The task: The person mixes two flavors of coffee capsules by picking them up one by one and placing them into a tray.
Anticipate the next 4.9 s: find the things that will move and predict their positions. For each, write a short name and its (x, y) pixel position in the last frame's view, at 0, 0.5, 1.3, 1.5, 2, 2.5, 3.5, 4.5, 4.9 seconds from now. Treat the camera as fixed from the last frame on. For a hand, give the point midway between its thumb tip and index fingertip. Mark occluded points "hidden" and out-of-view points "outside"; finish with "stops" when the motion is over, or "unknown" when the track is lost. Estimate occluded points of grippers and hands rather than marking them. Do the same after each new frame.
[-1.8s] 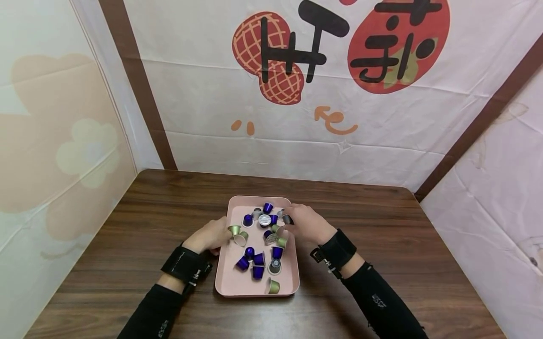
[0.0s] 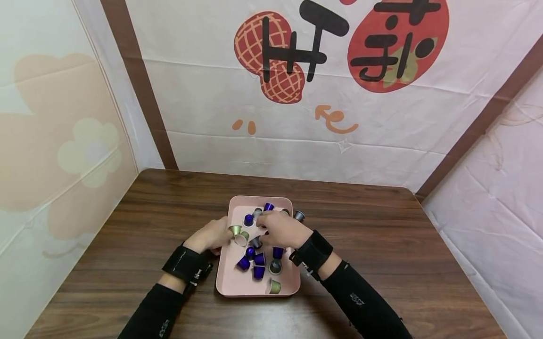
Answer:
gray metallic coffee capsule: (300, 217) (299, 216) (299, 216) (298, 215) (298, 217) (297, 216) (304, 216) (278, 233) (267, 246)
right hand: (249, 233) (269, 223) (287, 214) (285, 215) (285, 217) (283, 218) (290, 216) (263, 236) (255, 249)

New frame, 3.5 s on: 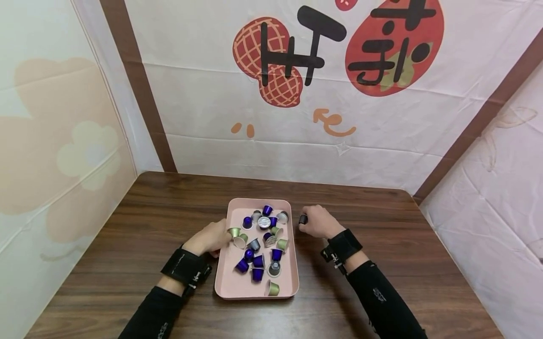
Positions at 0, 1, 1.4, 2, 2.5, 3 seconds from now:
gray metallic coffee capsule: (303, 218) (277, 236) (266, 249) (250, 262) (238, 287) (238, 287)
right hand: (288, 219) (262, 239) (254, 253) (239, 265) (237, 265) (247, 251)

